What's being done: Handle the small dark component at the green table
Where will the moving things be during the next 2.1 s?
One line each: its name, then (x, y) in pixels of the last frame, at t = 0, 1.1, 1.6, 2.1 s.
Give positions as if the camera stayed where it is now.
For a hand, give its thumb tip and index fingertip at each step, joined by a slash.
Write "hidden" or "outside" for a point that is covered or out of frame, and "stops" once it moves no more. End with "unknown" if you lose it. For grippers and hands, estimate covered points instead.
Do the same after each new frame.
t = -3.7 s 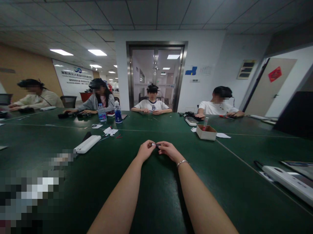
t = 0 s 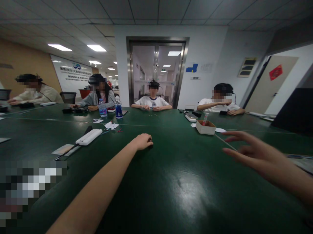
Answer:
small black component with metal tip: (151, 141) (157, 137) stops
left hand: (153, 143)/(152, 143) (156, 136)/(155, 135) stops
right hand: (211, 151)/(207, 138) (158, 136)/(159, 134) stops

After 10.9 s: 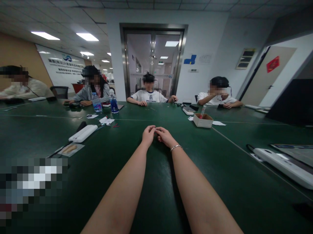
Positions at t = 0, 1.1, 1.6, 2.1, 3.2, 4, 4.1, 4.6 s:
left hand: (154, 128)/(155, 127) (154, 129)/(152, 136) (150, 127)/(150, 137) (152, 128)/(151, 134) (149, 130)/(151, 130) stops

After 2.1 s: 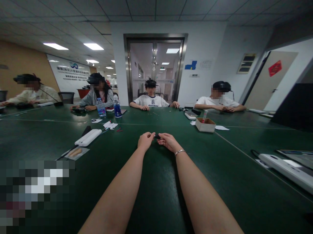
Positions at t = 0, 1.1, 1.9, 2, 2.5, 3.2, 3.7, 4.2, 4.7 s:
left hand: (155, 133)/(154, 138) (152, 134)/(154, 134) stops

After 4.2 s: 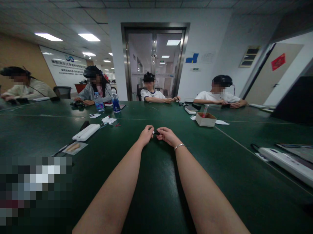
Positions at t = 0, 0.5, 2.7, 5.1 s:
left hand: (152, 129)/(153, 127) (153, 129)/(154, 128) (128, 149)/(122, 140) (164, 121)/(165, 119)

